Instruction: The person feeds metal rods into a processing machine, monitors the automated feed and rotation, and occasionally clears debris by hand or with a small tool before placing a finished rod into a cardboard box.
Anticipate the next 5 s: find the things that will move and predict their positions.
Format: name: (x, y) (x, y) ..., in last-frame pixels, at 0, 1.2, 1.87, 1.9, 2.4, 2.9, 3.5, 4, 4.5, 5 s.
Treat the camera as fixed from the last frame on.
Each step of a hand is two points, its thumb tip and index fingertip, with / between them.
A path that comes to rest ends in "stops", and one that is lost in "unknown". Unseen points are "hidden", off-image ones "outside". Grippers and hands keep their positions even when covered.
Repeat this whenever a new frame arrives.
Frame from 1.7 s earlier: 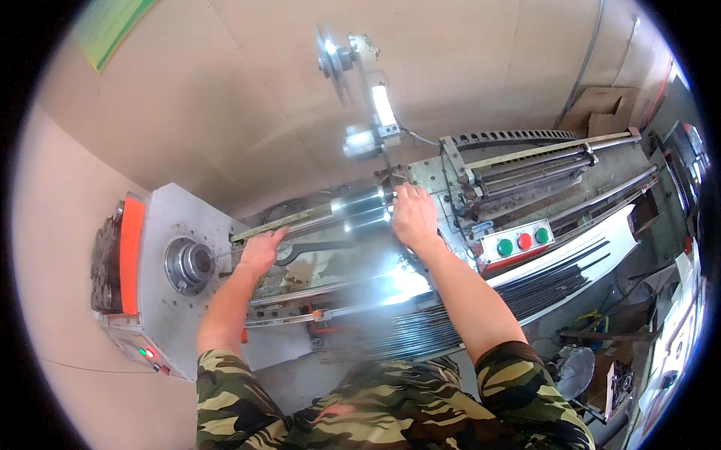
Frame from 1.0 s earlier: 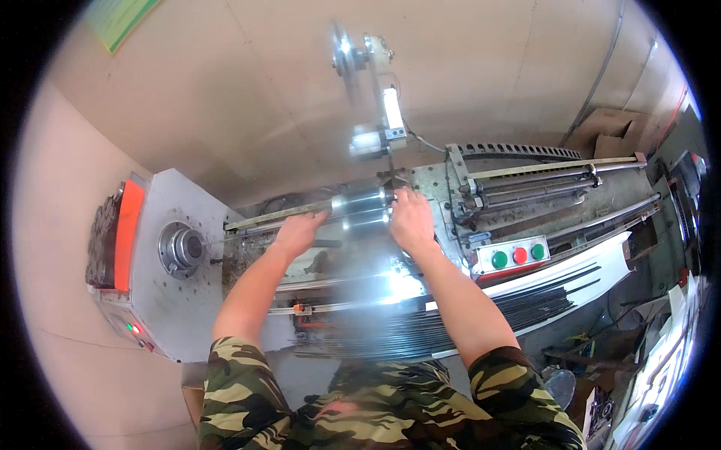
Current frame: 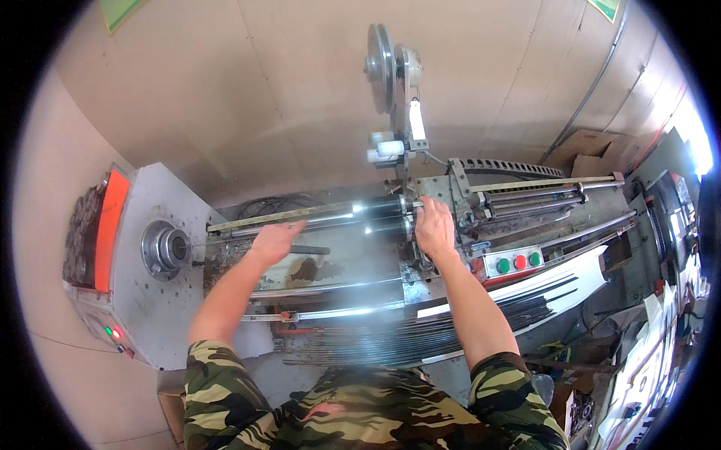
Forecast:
thin dark metal rod: (304, 231) (300, 232) (274, 234) (273, 234) (268, 236) (371, 349) hidden hidden hidden hidden
thin dark metal rod: hidden hidden hidden hidden hidden hidden hidden (507, 286) (512, 220) (497, 190)
left hand: (286, 239)/(303, 221) (313, 233)/(328, 218) (244, 242)/(261, 227) (241, 242)/(257, 228) (242, 243)/(251, 233) (327, 357)/(330, 352) (366, 339)/(365, 337) (361, 238)/(346, 221) (405, 203)/(410, 205) (406, 200)/(407, 201)
right hand: (420, 210)/(423, 201) (465, 254)/(472, 241) (424, 289)/(432, 276) (423, 289)/(431, 277) (365, 275)/(369, 254) (414, 350)/(417, 345) (438, 337)/(439, 329) (438, 297)/(438, 293) (422, 262)/(430, 260) (424, 236)/(423, 237)

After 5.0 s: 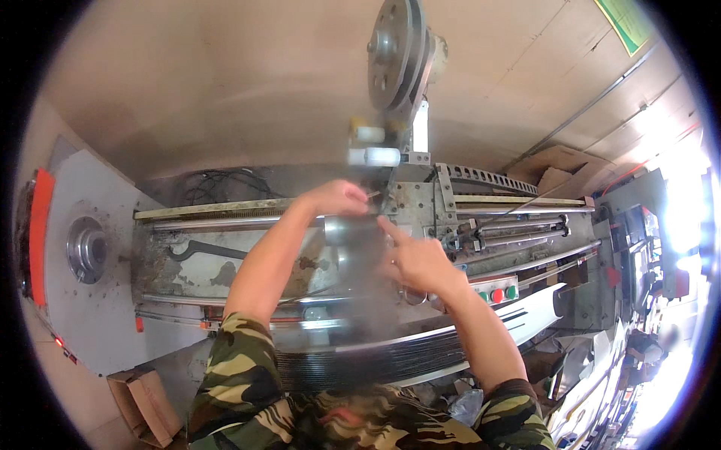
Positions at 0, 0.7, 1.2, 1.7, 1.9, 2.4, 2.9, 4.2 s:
thin dark metal rod: (484, 225) (486, 235) (479, 232) (476, 225) (469, 226) (450, 221) (458, 219) (217, 235)
left hand: (370, 216)/(370, 213) (374, 229)/(361, 227) (372, 236)/(372, 225) (360, 229)/(361, 224) (356, 227)/(359, 222) (358, 230)/(358, 216) (356, 246)/(356, 210) (129, 262)/(129, 248)
right hand: (388, 268)/(386, 266) (423, 236)/(429, 240) (416, 233)/(419, 232) (406, 232)/(407, 226) (417, 235)/(426, 222) (495, 265)/(505, 249) (420, 228)/(424, 224) (232, 361)/(226, 346)

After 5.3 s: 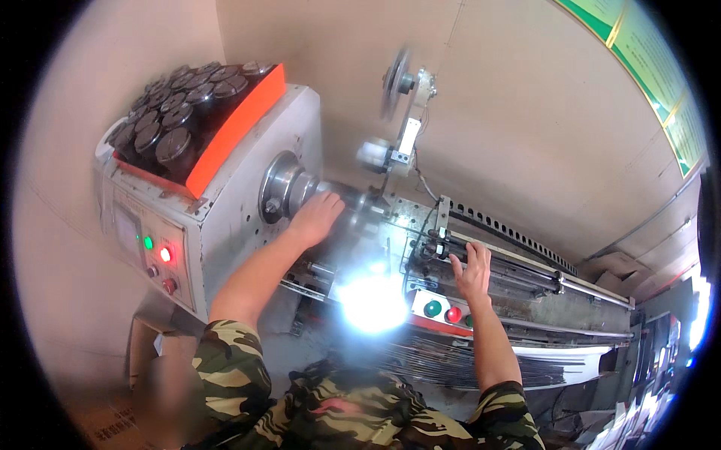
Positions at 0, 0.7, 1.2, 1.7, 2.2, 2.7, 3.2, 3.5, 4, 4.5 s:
thin dark metal rod: (434, 237) (434, 237) (449, 239) (485, 242) (566, 294) (515, 298) (495, 432) outside outside outside
left hand: (330, 230)/(340, 207) (328, 234)/(333, 205) (330, 236)/(335, 205) (392, 252)/(390, 246) (439, 361)/(441, 358) (433, 399)/(432, 413) (404, 445)/(404, 446) outside outside outside
right hand: (454, 258)/(468, 245) (452, 255)/(463, 244) (404, 233)/(407, 225) (502, 257)/(514, 242) (455, 354)/(450, 355) outside (419, 445)/(432, 438) outside unknown

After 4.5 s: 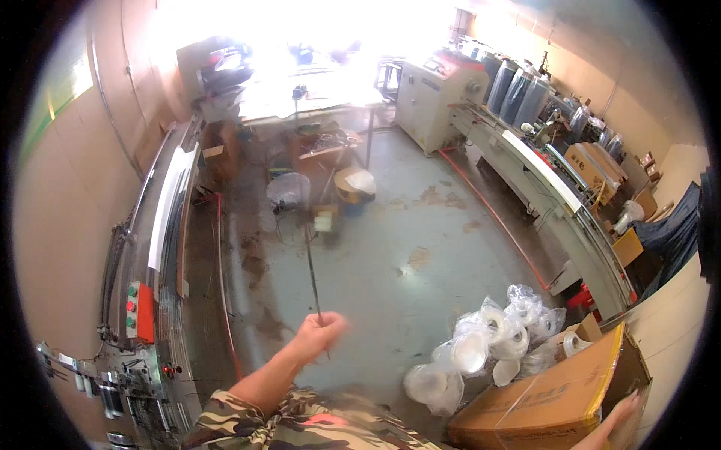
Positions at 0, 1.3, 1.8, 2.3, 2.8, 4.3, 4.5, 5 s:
thin dark metal rod: (309, 253) (213, 228) (117, 280) (120, 295) (122, 299) (128, 288) (128, 279) (101, 287)
left hand: (336, 322)/(339, 329) (166, 342)/(163, 333) (115, 360)/(114, 364) (119, 358)/(117, 355) (80, 372)/(81, 378) (108, 386)/(107, 382) (122, 399)/(120, 396) (98, 395)/(98, 397)
right hand: (622, 379)/(623, 382) (174, 309)/(178, 302) (122, 345)/(123, 339) (132, 353)/(133, 347) (138, 365)/(140, 358) (141, 350)/(145, 346) (138, 343)/(140, 338) (106, 339)/(109, 337)

